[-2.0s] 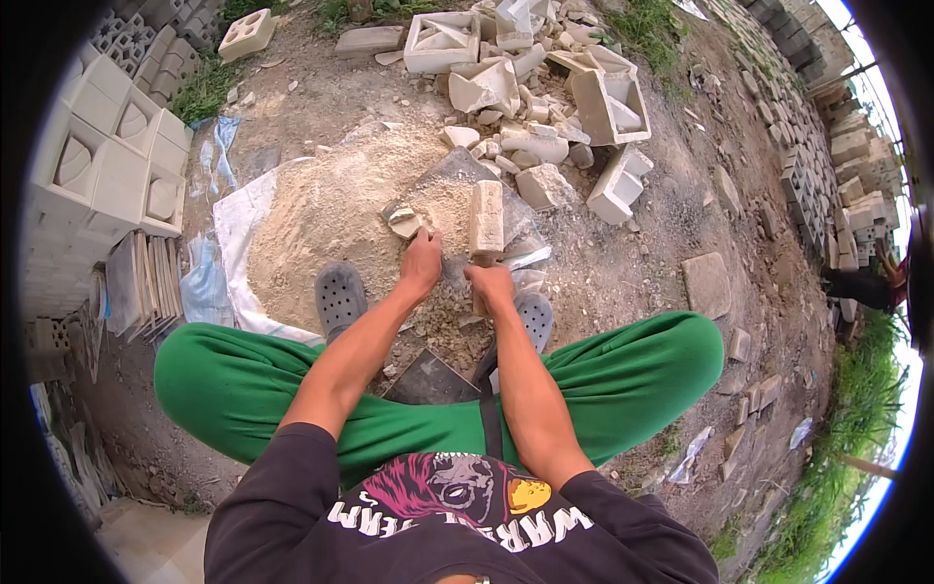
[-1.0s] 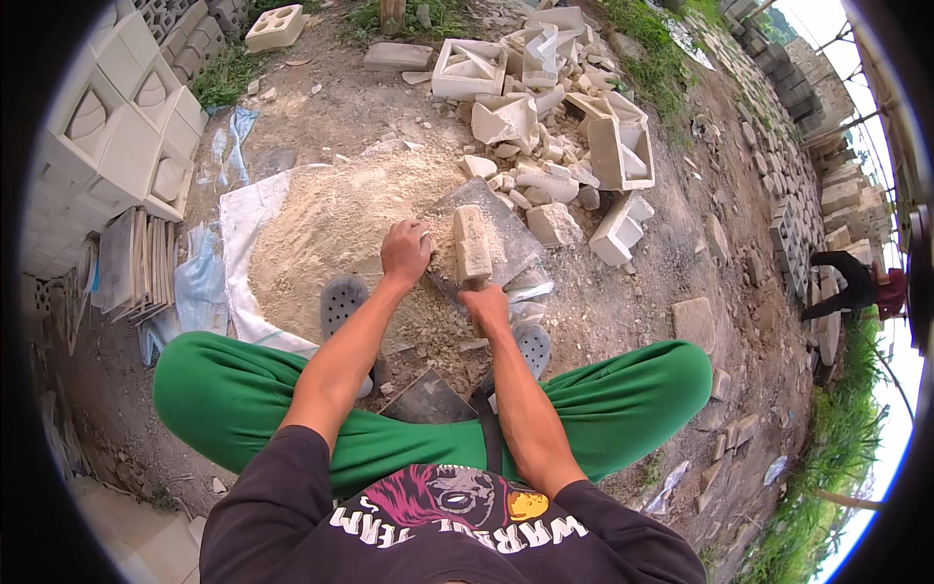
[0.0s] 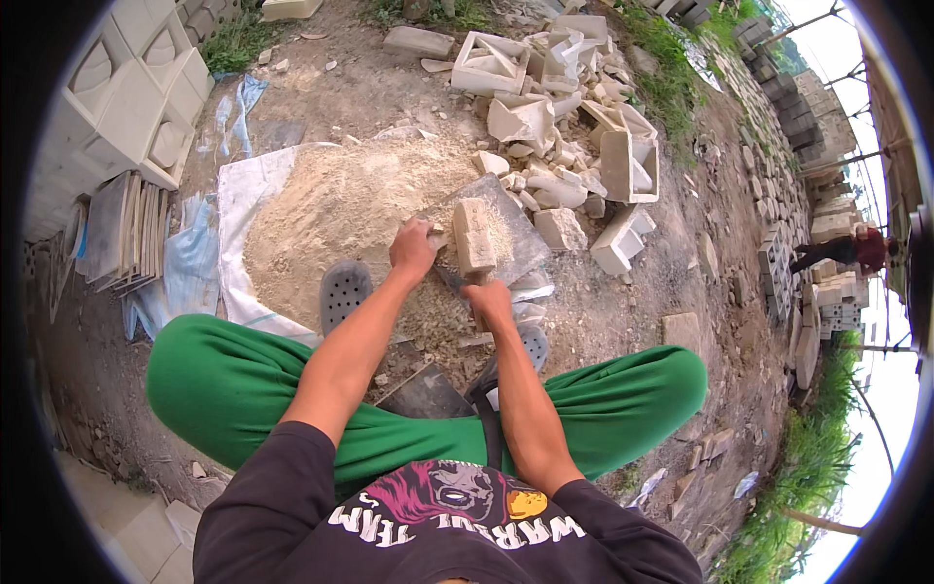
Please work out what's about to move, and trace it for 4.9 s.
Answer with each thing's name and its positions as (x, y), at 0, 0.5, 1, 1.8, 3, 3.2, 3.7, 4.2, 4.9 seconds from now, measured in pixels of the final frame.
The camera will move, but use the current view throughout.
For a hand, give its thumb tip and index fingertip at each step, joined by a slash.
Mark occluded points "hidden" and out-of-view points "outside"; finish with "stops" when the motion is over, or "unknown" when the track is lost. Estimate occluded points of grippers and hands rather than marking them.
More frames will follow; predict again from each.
wooden block mallet: (473, 238) (518, 254) (509, 239) (506, 213) (482, 223) (466, 223) (469, 229) (471, 229) (511, 240)
small cream concrete fragment: (436, 238) (417, 225) (432, 234) (439, 239) stops
left hand: (432, 237)/(433, 227) (451, 221)/(452, 213) (470, 245)/(476, 231) (444, 249)/(441, 225) (441, 245)/(441, 224) (437, 248)/(441, 226) (436, 239)/(437, 233) (431, 241)/(438, 232) (436, 243)/(430, 225)
right hand: (468, 291)/(477, 298) (497, 298)/(503, 303) (492, 289)/(497, 296) (520, 257)/(530, 255) (483, 273)/(488, 275) (477, 273)/(486, 281) (480, 281)/(484, 288) (473, 281)/(483, 289) (493, 292)/(501, 301)

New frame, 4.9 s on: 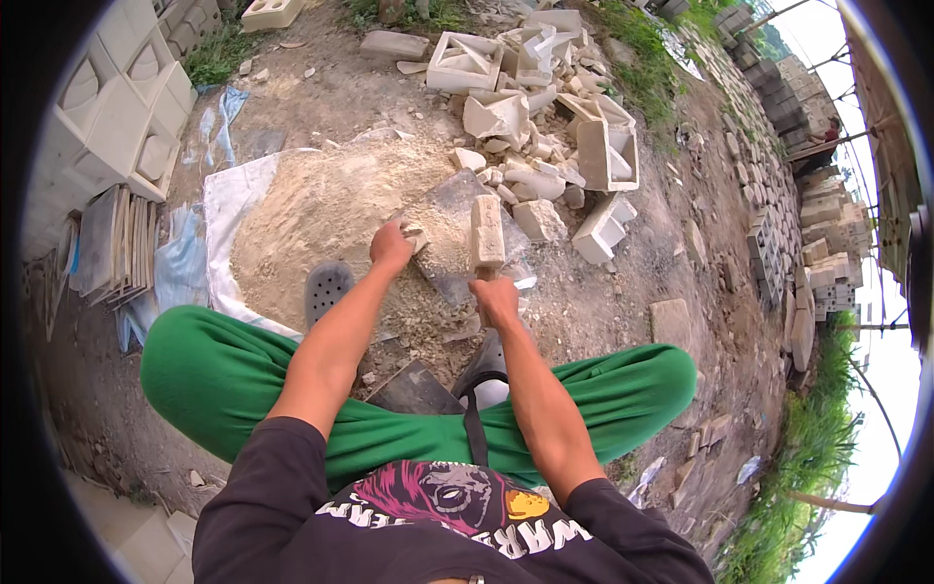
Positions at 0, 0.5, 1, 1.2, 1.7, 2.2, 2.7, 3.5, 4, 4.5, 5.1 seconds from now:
wooden block mallet: (486, 234) (469, 241) (459, 220) (468, 202) (469, 206) (472, 207) (475, 206) (454, 232) (442, 226) (453, 225) (459, 219)
left hand: (412, 241)/(406, 224) (402, 258)/(393, 246) (417, 241)/(407, 230) (419, 243)/(409, 231) (420, 247)/(410, 235) stops
right hand: (471, 285)/(481, 295) (449, 286)/(456, 295) (445, 269)/(451, 278) (451, 257)/(457, 263) (451, 259)/(457, 265) (452, 258)/(459, 266) (454, 256)/(459, 264) (443, 277)/(450, 281) (441, 276)/(451, 276) (451, 276)/(458, 280) (453, 270)/(459, 275)

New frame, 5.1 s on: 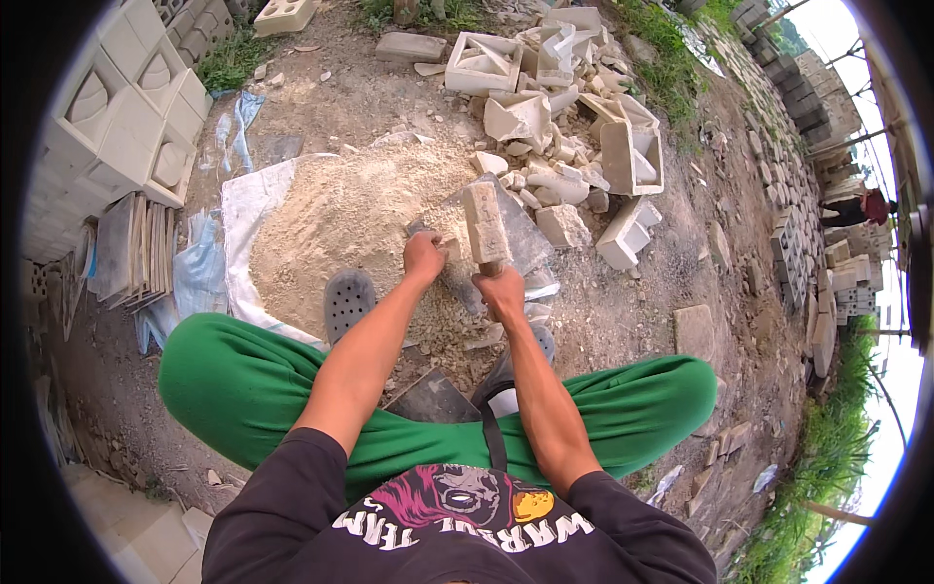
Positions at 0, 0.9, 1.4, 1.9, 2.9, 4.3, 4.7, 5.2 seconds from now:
wooden block mallet: (485, 225) (467, 236) (493, 217) (481, 220) (479, 215) (489, 228) (482, 230) (480, 226)
small cream concrete fragment: (448, 247) (429, 243) (440, 246) (437, 246) (441, 245) (451, 241) stops
left hand: (446, 251)/(441, 238) (429, 241)/(415, 221) (439, 247)/(428, 229) (436, 246)/(428, 234) (441, 245)/(434, 233) (446, 243)/(443, 231) (440, 247)/(441, 229) (435, 248)/(441, 228)
right hand: (479, 277)/(484, 282) (456, 288)/(465, 290) (474, 265)/(478, 271) (474, 272)/(480, 274) stops

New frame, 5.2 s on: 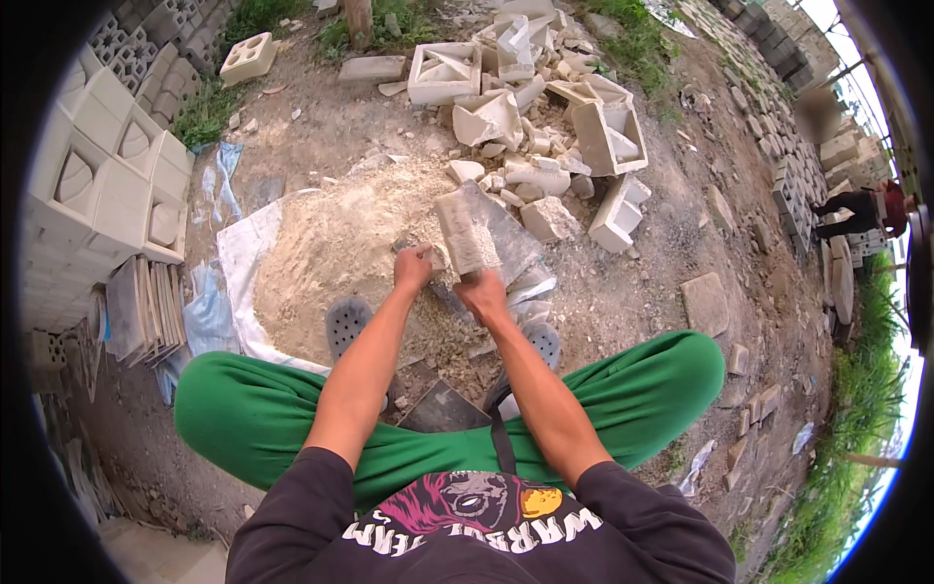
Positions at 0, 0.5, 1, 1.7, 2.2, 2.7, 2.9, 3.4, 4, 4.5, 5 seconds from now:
wooden block mallet: (460, 235) (452, 236) (456, 241) (450, 213) (467, 226) (463, 226) (475, 222) (492, 213) (455, 254) (452, 251) (459, 254)
right hand: (458, 283)/(467, 280) (458, 278)/(468, 281) (462, 282)/(471, 284) (453, 261)/(465, 260) (465, 277)/(474, 280) (462, 278)/(470, 281) (464, 275)/(472, 282) (466, 269)/(475, 274) (459, 295)/(467, 301) (455, 294)/(466, 293) (452, 302)/(460, 304)

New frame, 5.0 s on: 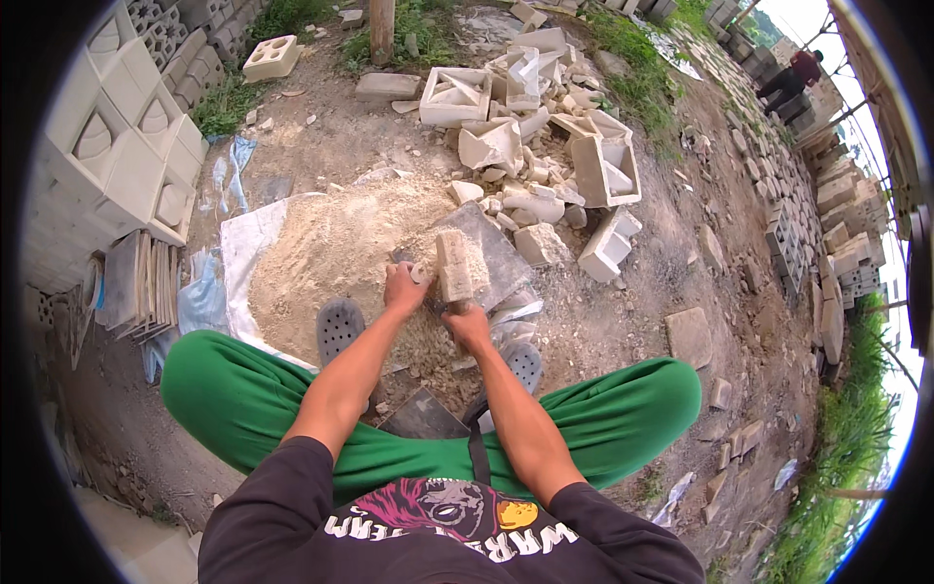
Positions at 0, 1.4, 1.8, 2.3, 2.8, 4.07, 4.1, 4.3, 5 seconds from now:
wooden block mallet: (454, 269) (454, 234) (447, 262) (439, 266) (457, 249) (442, 248) (438, 244) (451, 230) (448, 252)
left hand: (429, 279)/(410, 265) (415, 262)/(413, 256) (413, 264)/(411, 258) (404, 265)/(403, 260) (410, 275)/(402, 271) stops
right hand: (442, 314)/(450, 318) (439, 285)/(447, 290) (438, 306)/(445, 309) (430, 315)/(439, 319) (447, 301)/(456, 306) (444, 298)/(452, 300) (441, 293)/(449, 296) (437, 283)/(448, 283) (449, 302)/(458, 305)

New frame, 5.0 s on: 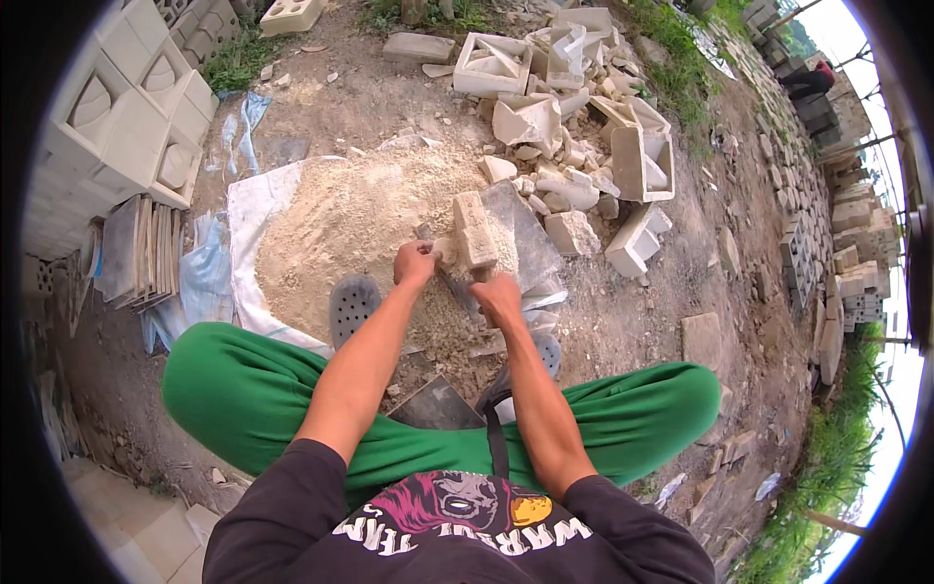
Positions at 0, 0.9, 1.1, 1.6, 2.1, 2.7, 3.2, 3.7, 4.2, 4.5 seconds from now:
wooden block mallet: (474, 232) (471, 233) (477, 225) (479, 229) (485, 233) (468, 217) (483, 219) (487, 219) (494, 217) (479, 223)

